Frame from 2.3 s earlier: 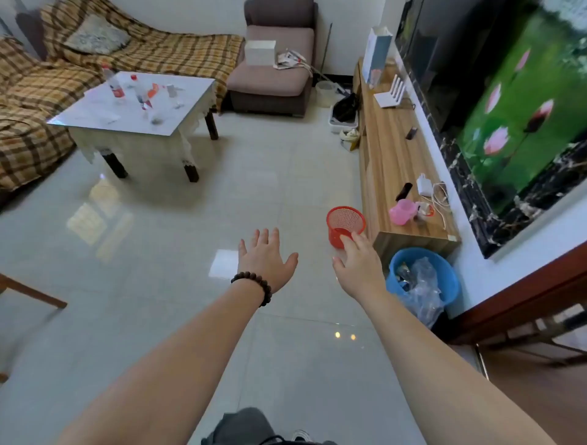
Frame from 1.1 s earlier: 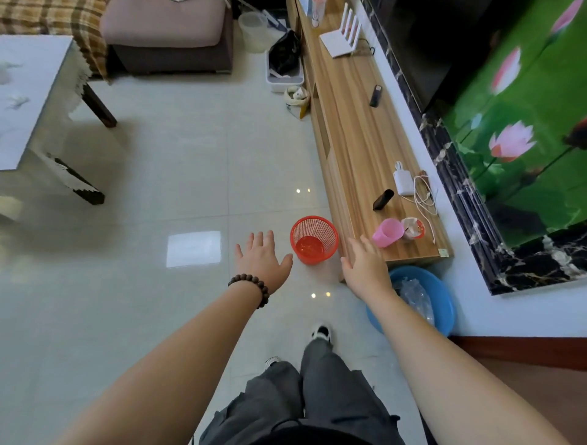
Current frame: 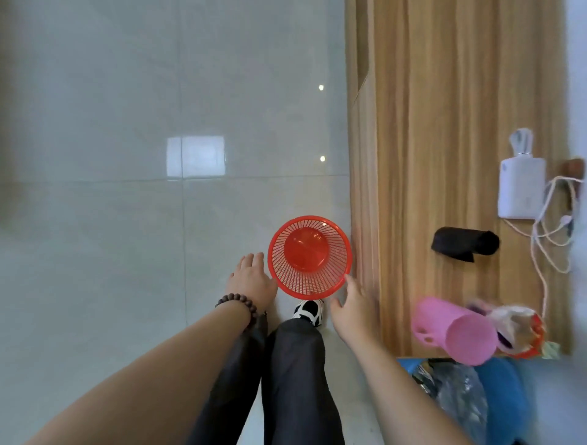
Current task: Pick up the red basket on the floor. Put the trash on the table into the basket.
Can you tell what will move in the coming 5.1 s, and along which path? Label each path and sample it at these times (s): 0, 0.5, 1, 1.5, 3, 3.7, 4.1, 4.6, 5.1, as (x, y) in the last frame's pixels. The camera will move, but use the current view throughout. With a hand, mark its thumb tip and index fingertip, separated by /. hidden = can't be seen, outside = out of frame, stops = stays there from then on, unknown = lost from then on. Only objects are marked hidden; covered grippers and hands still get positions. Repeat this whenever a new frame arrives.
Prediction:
red plastic basket: (309, 257) (312, 255) (289, 229) (123, 197) outside outside outside outside outside
left hand: (275, 270)/(259, 248) (286, 254)/(271, 233) (217, 224)/(216, 195) outside unknown
right hand: (333, 294)/(347, 272) (332, 266)/(347, 255) (350, 248)/(358, 219) (337, 166)/(328, 53) outside outside outside outside outside

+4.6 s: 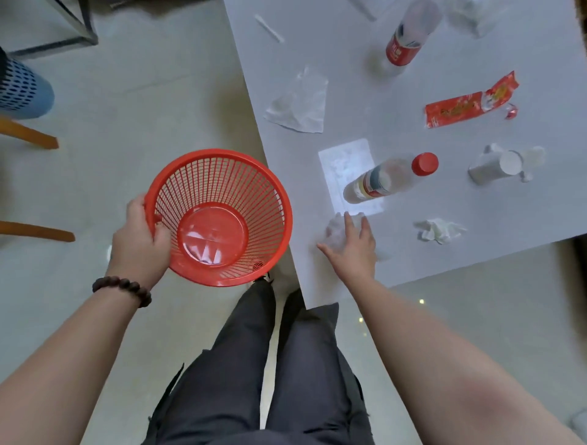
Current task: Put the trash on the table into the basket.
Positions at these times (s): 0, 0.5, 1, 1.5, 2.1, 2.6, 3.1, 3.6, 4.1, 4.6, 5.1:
red plastic basket: (218, 217) (234, 195) (302, 185) (278, 198) (257, 200) (269, 179) (256, 163) (326, 178) (350, 235) (427, 257) (478, 277)
crumpled clear plastic wrap: (341, 231) (340, 191) (297, 196) (272, 217) (252, 222) (267, 195) (240, 187) (321, 194) (359, 240) (413, 269) (440, 306)
plastic bottle with red cap: (387, 179) (387, 179) (387, 179) (387, 179) (387, 139) (292, 215) (288, 202) (339, 194) (361, 236) (417, 260) (435, 296)
small crumpled white tissue: (441, 230) (441, 230) (441, 230) (441, 230) (441, 230) (441, 230) (441, 230) (441, 230) (437, 227) (514, 202) (454, 273)
left hand: (158, 224)/(152, 194) (171, 202)/(157, 167) (219, 189)/(212, 146) (202, 208)/(184, 167) (182, 214)/(158, 176) (175, 203)/(154, 161) (164, 174)/(152, 133) (269, 205)/(254, 173) (326, 274)/(298, 248) (380, 289)/(360, 254) (413, 303)/(391, 263)
right hand: (321, 240)/(348, 213) (338, 198)/(342, 177) (296, 212)/(301, 143) (393, 159)/(419, 106) (436, 149)/(435, 128) (337, 218)/(326, 200) (316, 230)/(338, 176) (449, 250)/(457, 221) (448, 239)/(434, 222) (518, 213)/(516, 186) (461, 280)/(453, 237)

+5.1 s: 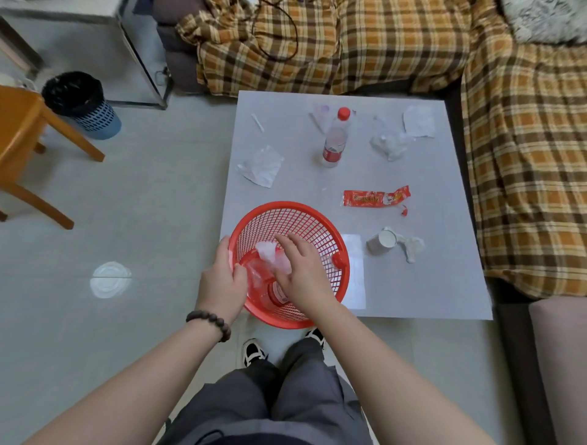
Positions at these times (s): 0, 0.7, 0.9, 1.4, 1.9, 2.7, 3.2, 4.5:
red plastic basket: (286, 262) (296, 248) (324, 246) (401, 255) (360, 277) (380, 265) (357, 278) (396, 249)
crumpled clear plastic wrap: (256, 273) (272, 260) (306, 256) (398, 272) (361, 293) (371, 284) hidden hidden
plastic bottle with red cap: (280, 292) (315, 266) (345, 258) (420, 259) (370, 278) (391, 279) (369, 280) (416, 231)
small crumpled white tissue: (271, 254) (288, 238) (321, 233) (404, 245) (358, 266) (372, 259) (351, 281) hidden
long crumpled white tissue: (412, 246) (412, 246) (412, 246) (412, 246) (392, 234) (384, 246) (352, 278) (375, 249)
white paper cup: (382, 241) (382, 241) (382, 241) (382, 241) (382, 241) (382, 241) (382, 241) (374, 273)
left hand: (236, 261)/(232, 234) (246, 248)/(244, 222) (285, 256)/(270, 225) (376, 281)/(356, 253) (348, 308)/(326, 284) (358, 294)/(333, 269) (340, 309)/(311, 293) (364, 278)/(340, 255)
right hand: (276, 262)/(278, 233) (346, 275)/(351, 243) (377, 266)/(375, 231) (444, 249)/(432, 225) (417, 258)/(402, 240) (411, 246)/(395, 243) (396, 240)/(390, 212) (389, 271)/(370, 239)

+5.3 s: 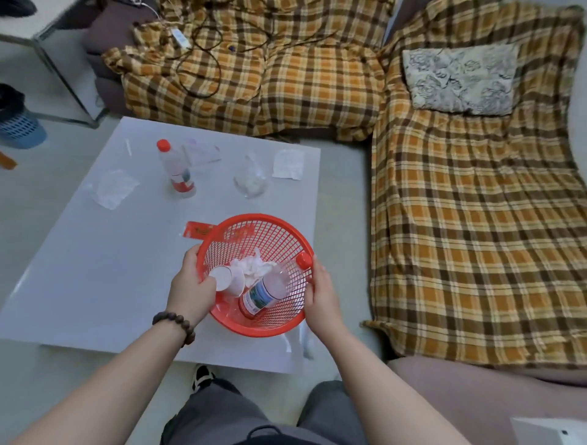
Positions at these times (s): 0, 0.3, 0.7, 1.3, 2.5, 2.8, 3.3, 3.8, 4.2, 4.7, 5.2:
red plastic basket: (256, 274) (366, 283) (393, 264) (333, 199) (253, 273) (268, 288) (248, 253) (245, 193) (242, 206) (256, 201) (258, 175)
plastic bottle with red cap: (271, 287) (380, 295) (409, 275) (349, 202) (252, 254) (261, 266) (252, 239) (237, 169) (246, 191) (258, 188) (263, 167)
long crumpled white tissue: (252, 268) (364, 276) (392, 257) (332, 193) (242, 271) (253, 286) (242, 257) (239, 221) (236, 195) (249, 193) hidden
white paper cup: (227, 279) (344, 289) (378, 269) (321, 207) (260, 282) (272, 295) (259, 268) (248, 211) (248, 217) (263, 211) (262, 189)
red snack wrapper: (216, 231) (216, 231) (216, 231) (216, 231) (216, 231) (221, 236) (214, 193) (257, 204) (248, 206) (262, 201) (263, 179)
clear plastic bag with scraps: (249, 179) (249, 179) (249, 179) (249, 179) (249, 179) (249, 179) (249, 179) (249, 179) (249, 179) (251, 176) (231, 146)
left hand: (214, 275)/(209, 243) (331, 284)/(324, 256) (361, 266)/(353, 240) (306, 207)/(292, 190) (263, 291)/(246, 316) (284, 307)/(267, 332) (263, 276)/(241, 293) (246, 217)/(225, 227) (242, 220)/(228, 237) (261, 217)/(245, 229) (265, 198)/(243, 206)
right hand: (310, 282)/(313, 254) (413, 287)/(410, 261) (438, 267)/(432, 244) (371, 190)/(361, 171) (233, 226)/(207, 217) (234, 242)/(206, 236) (209, 188)/(205, 192) (250, 206)/(222, 209) (244, 175)/(226, 167) (249, 165)/(240, 171) (238, 128)/(230, 126)

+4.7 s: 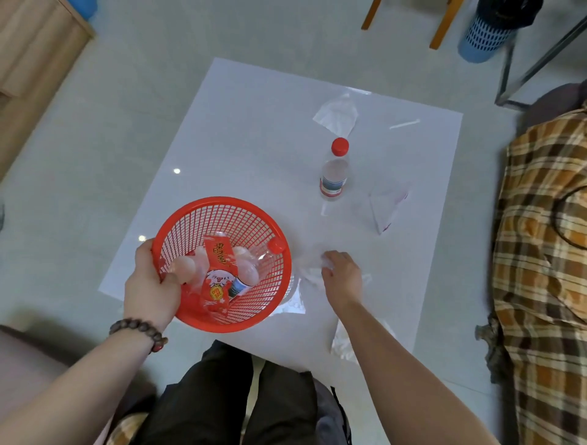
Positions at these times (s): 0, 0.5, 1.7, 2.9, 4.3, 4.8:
red plastic basket: (221, 264) (243, 271) (241, 269) (244, 298) outside (581, 338)
plastic bottle with red cap: (250, 272) (261, 281) (275, 283) (299, 295) outside outside
white paper cup: (189, 269) (201, 270) (215, 282) hidden hidden hidden
red snack wrapper: (218, 273) (233, 278) (240, 293) hidden hidden hidden
clear plastic bag with scraps: (323, 272) (287, 230) (241, 252) (241, 263) outside (531, 296)
flat white tissue: (349, 341) (349, 341) (357, 338) (203, 338) outside outside
left hand: (172, 264)/(159, 240) (182, 272)/(176, 238) (192, 282)/(188, 249) (180, 290)/(177, 254) outside (511, 325)/(489, 296)
right hand: (331, 270)/(324, 255) (307, 244)/(300, 228) (354, 352)/(359, 323) (226, 322)/(223, 286) outside outside

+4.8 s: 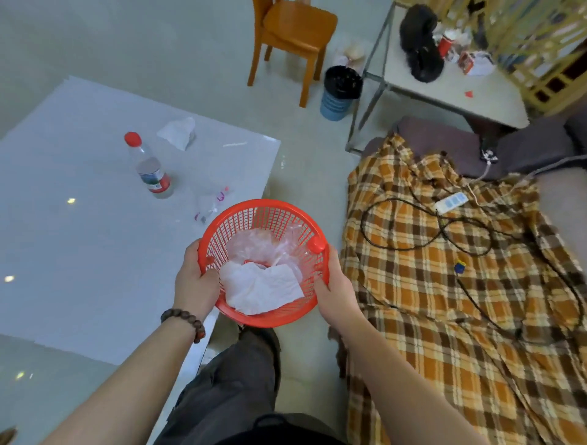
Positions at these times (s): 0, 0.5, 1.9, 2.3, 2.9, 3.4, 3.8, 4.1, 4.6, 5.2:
red plastic basket: (263, 262) (197, 202) hidden (169, 224) (175, 180) (173, 213) (176, 226) (168, 217) (175, 179) (169, 220)
plastic bottle with red cap: (304, 258) (228, 180) hidden (169, 198) (171, 148) (168, 186) (166, 198) (159, 189) (163, 189) (166, 188)
clear plastic bag with scraps: (257, 246) (182, 194) hidden (152, 225) hidden hidden hidden hidden hidden hidden
flat white tissue: (260, 285) (207, 222) hidden (192, 222) (199, 196) (197, 215) (201, 226) (194, 219) (197, 183) (194, 218)
flat white tissue: (177, 132) (177, 132) (177, 131) (180, 146) (138, 179) (149, 211) (154, 225) (146, 220) (139, 197) (139, 230)
plastic bottle with red cap: (150, 167) (150, 167) (150, 167) (150, 167) (150, 167) (150, 167) (144, 168) (108, 131) (150, 195) (154, 236)
left hand: (217, 256)/(207, 238) (158, 224)/(131, 211) unknown
right hand: (316, 272)/(325, 239) (247, 186)/(240, 161) (185, 149)/(173, 136) (185, 140)/(189, 145) (166, 198)/(135, 201) (131, 146)/(107, 135) (128, 137)/(119, 140) (105, 70)/(92, 66) (116, 145)/(98, 133) (181, 165)/(159, 152)

